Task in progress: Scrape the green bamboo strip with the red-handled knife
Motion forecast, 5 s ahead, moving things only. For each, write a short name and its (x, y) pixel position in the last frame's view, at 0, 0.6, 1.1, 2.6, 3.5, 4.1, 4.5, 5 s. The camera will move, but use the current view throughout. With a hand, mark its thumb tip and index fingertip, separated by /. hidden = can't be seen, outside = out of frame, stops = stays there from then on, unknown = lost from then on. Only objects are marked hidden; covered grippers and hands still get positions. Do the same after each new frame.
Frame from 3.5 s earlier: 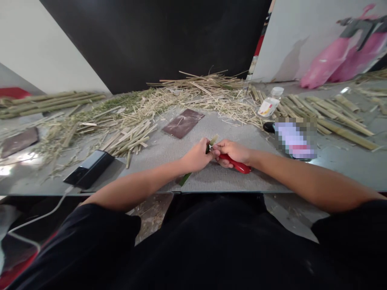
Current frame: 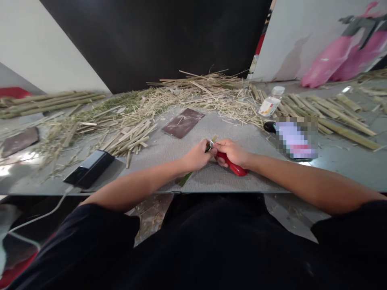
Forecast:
red-handled knife: (228, 160) (229, 161) (229, 161) (231, 161) (228, 163) (230, 162) (230, 156) (233, 150)
right hand: (210, 145)/(217, 154) (210, 149)/(217, 155) (210, 149)/(217, 154) (211, 154)/(217, 157) (211, 152)/(216, 156) (211, 153)/(218, 158) (215, 134)/(219, 144) (220, 127)/(224, 136)

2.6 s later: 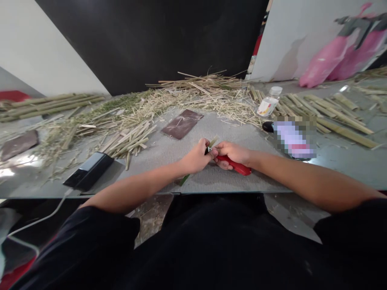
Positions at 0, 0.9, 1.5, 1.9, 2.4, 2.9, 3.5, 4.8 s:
red-handled knife: (230, 162) (227, 163) (229, 163) (230, 156) (233, 150) (232, 151) (230, 161) (229, 163)
left hand: (216, 151)/(209, 149) (215, 149)/(208, 149) (217, 151)/(209, 150) (215, 151)/(208, 149) (212, 149)/(210, 147) (210, 151)/(211, 148) (208, 149)/(210, 147) (218, 152)/(212, 153)
right hand: (211, 155)/(217, 158) (210, 153)/(216, 157) (211, 154)/(218, 159) (215, 134)/(219, 145) (220, 128)/(223, 136) (215, 135)/(220, 139) (211, 147)/(215, 159) (211, 154)/(218, 157)

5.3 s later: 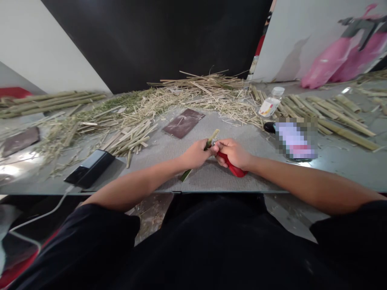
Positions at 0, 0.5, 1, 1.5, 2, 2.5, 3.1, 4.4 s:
right hand: (211, 146)/(218, 153) (212, 153)/(218, 154) (212, 153)/(218, 156) (212, 154)/(219, 155) (212, 154)/(218, 155) (212, 154)/(217, 155) (212, 154)/(218, 154) (212, 149)/(220, 157)

